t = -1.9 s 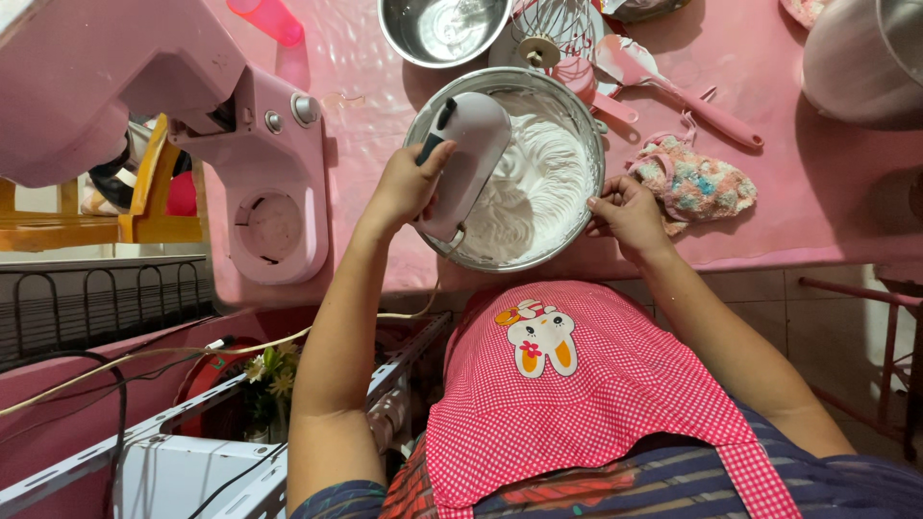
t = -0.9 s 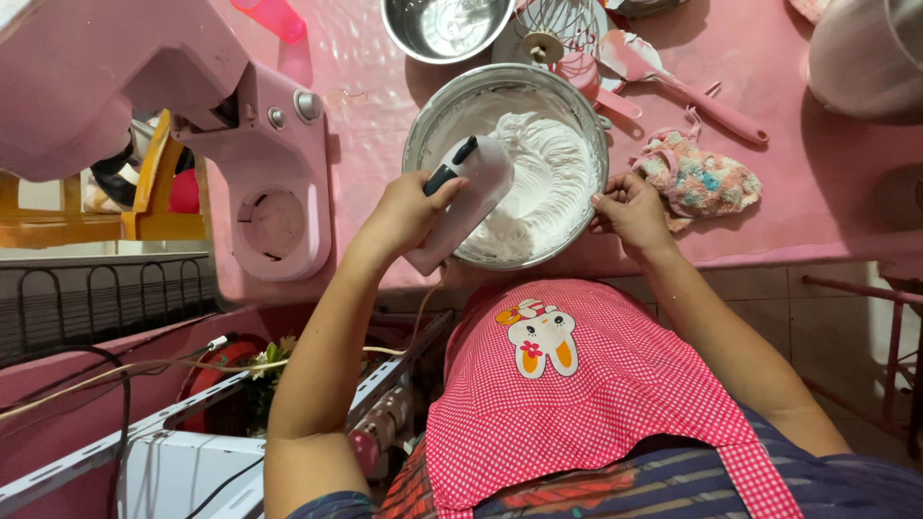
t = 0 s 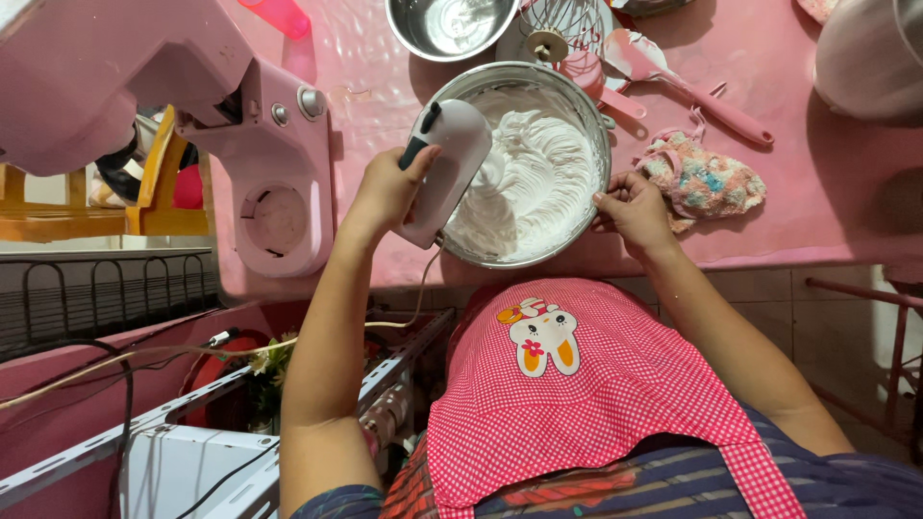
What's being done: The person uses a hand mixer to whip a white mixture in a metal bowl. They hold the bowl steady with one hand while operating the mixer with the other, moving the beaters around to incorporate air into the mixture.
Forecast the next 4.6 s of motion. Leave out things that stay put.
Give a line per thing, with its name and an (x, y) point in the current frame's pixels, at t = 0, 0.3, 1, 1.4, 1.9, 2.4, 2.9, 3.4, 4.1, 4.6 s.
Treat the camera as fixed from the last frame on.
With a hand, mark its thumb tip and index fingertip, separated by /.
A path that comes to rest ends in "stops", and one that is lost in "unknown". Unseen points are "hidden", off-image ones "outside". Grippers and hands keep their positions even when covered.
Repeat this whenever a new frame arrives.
pale pink electric hand mixer: (441, 169) (433, 165) (454, 166) (456, 163) (460, 159) (458, 147) (468, 155) (466, 151) (476, 147) (482, 146)
left hand: (436, 150)/(425, 179) (415, 140)/(413, 176) (445, 146)/(432, 176) (447, 143)/(436, 172) (450, 138)/(438, 170) (442, 122)/(439, 159) (459, 134)/(446, 166) (453, 132)/(445, 164) (469, 127)/(454, 159) (474, 126)/(460, 154)

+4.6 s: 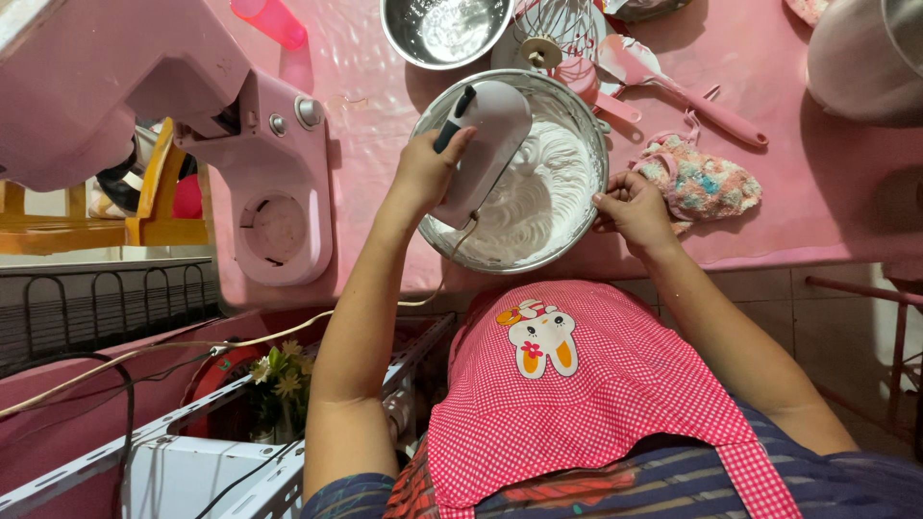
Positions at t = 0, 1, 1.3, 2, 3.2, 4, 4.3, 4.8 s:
pale pink electric hand mixer: (479, 150) (478, 183) (488, 197) (431, 194) (437, 166) (465, 162) (457, 156) (466, 171)
left hand: (470, 130)/(456, 158) (467, 160)/(455, 197) (484, 175)/(465, 205) (422, 178)/(403, 201) (423, 144)/(415, 178) (461, 146)/(441, 173) (445, 135)/(435, 172) (460, 152)/(442, 184)

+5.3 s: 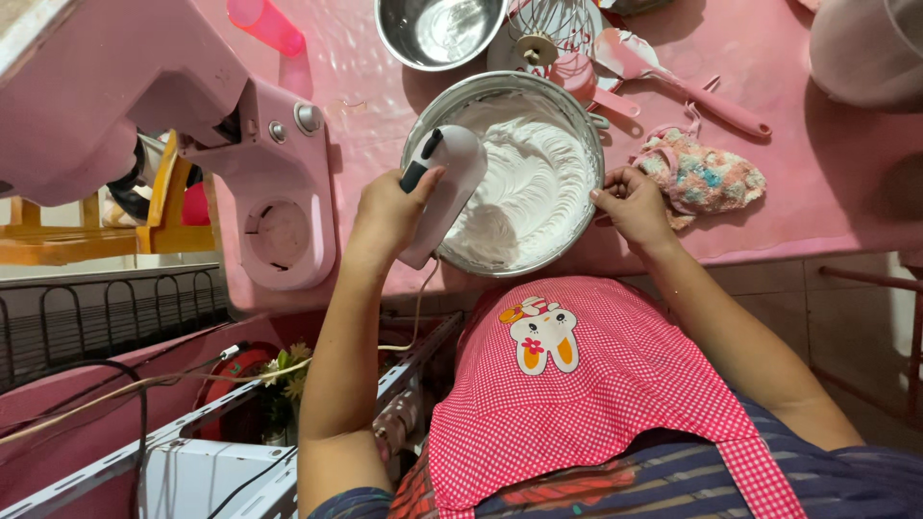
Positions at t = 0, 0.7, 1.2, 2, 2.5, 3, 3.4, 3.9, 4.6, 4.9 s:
pale pink electric hand mixer: (441, 190) (446, 173) (451, 157) (466, 182) (439, 198) (453, 200) (467, 189) (468, 172) (469, 199) (455, 212)
left hand: (442, 170)/(423, 196) (438, 157)/(422, 188) (437, 135)/(425, 167) (457, 156)/(442, 196) (432, 179)/(415, 203) (436, 204)/(416, 186) (444, 184)/(427, 168) (451, 159)/(432, 145) (453, 178)/(441, 167) (434, 195)/(420, 185)
right hand: (593, 191)/(603, 183) (591, 190)/(601, 183) (592, 191)/(602, 184) (595, 190)/(604, 183) (597, 189)/(605, 183) (591, 191)/(600, 186) (592, 189)/(601, 185) (597, 184)/(603, 160) (598, 186)/(603, 169) (599, 185)/(605, 172)

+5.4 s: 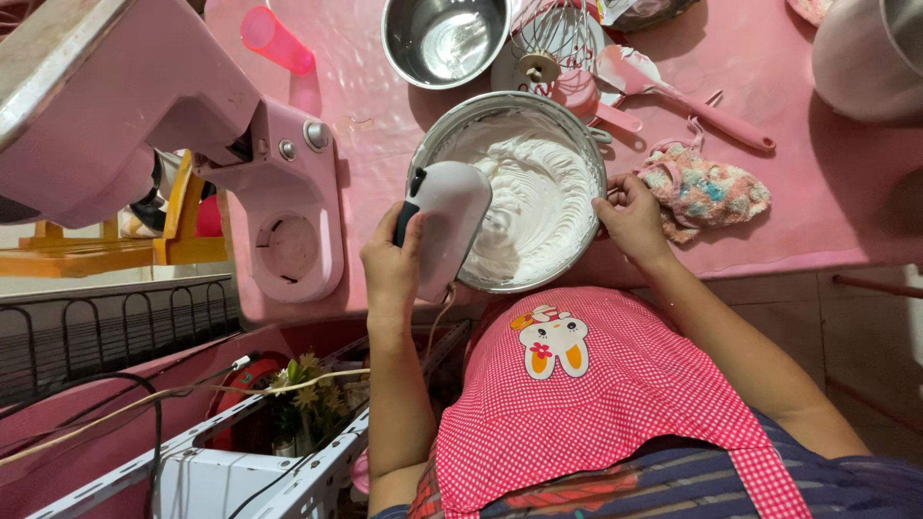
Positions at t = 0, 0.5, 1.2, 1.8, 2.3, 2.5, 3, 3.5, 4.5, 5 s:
pale pink electric hand mixer: (446, 226) (446, 220) (446, 215) (453, 209) (473, 198) (482, 191) (484, 187) (469, 209) (437, 208) (465, 187)
left hand: (422, 212)/(408, 199) (423, 207)/(409, 193) (426, 205)/(409, 188) (434, 200)/(420, 183) (462, 187)/(445, 169) (476, 179)/(457, 161) (472, 171)/(454, 154) (455, 196)/(441, 178) (422, 200)/(400, 181) (453, 178)/(434, 157)

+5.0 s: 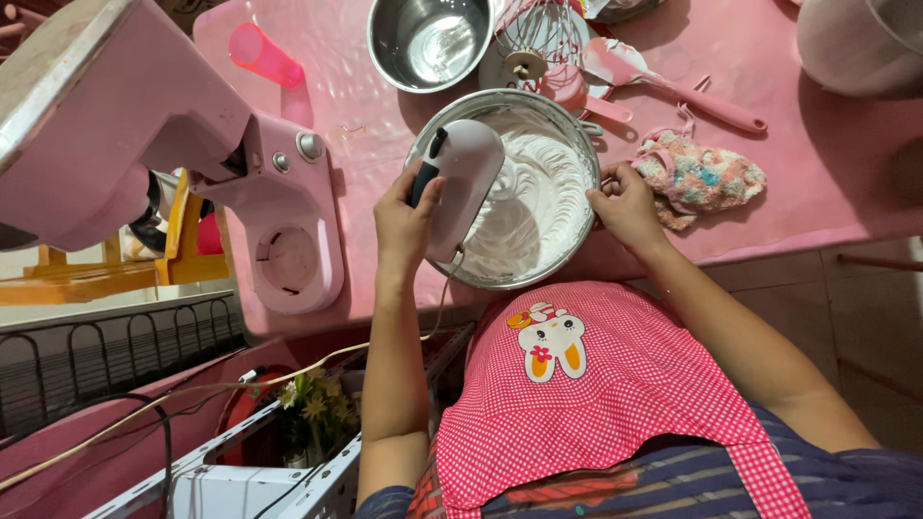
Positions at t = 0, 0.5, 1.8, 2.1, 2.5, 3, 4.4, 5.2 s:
pale pink electric hand mixer: (457, 186) (480, 205) (454, 190) (476, 178) (502, 181) (490, 223) (490, 203) (428, 177)
left hand: (444, 177)/(425, 158) (459, 194)/(453, 182) (438, 183)/(425, 181) (475, 177)/(458, 169) (493, 181)/(481, 173) (474, 211)/(469, 209) (457, 179)/(460, 192) (405, 165)/(403, 165)

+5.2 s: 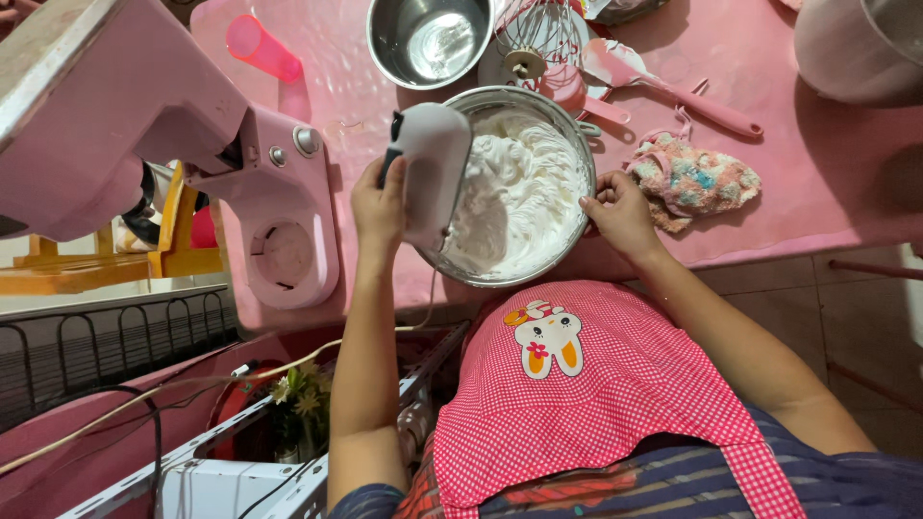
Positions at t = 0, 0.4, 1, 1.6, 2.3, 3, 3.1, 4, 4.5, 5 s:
pale pink electric hand mixer: (428, 172) (471, 181) (440, 212) (467, 182) (430, 218) (456, 158) (478, 163) (434, 206) (453, 153) (464, 203)
left hand: (405, 158)/(403, 159) (434, 153)/(445, 167) (438, 197)/(417, 196) (428, 162)/(440, 177) (427, 209)/(409, 204) (428, 141)/(432, 149) (445, 142)/(450, 156) (432, 200)/(408, 198) (415, 135)/(428, 148) (445, 174)/(441, 190)

